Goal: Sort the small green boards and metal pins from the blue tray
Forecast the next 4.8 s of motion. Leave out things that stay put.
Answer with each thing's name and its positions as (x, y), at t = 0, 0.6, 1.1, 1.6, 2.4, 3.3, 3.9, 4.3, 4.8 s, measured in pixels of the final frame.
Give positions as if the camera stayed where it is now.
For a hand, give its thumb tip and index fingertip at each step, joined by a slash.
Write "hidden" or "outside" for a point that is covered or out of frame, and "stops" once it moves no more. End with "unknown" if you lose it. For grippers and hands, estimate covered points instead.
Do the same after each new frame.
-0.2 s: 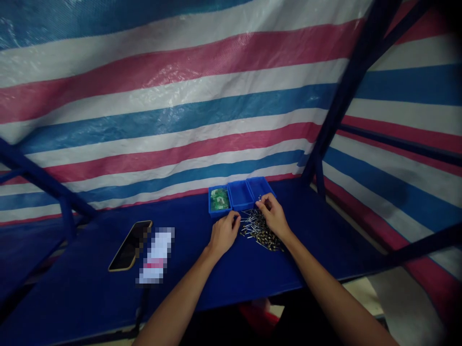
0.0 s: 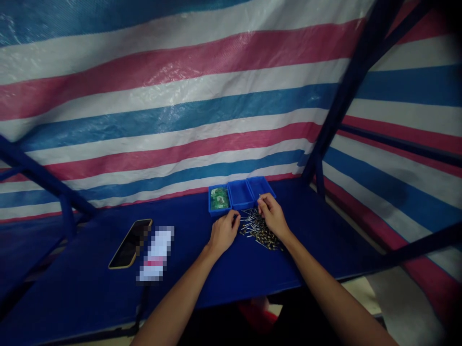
small metal pin: hidden hidden (250, 209) (250, 203) (261, 197) (261, 194) (261, 194) (261, 194) hidden
small metal pin: hidden hidden hidden hidden hidden hidden hidden (244, 214) (252, 205)
right hand: (259, 200)/(259, 203) (256, 202)/(259, 203) (252, 207)/(256, 209) (254, 205)/(250, 205) (265, 198)/(262, 197) (247, 219)/(249, 218) (248, 219)/(249, 220) (250, 212)/(248, 214) (255, 204)/(255, 205)

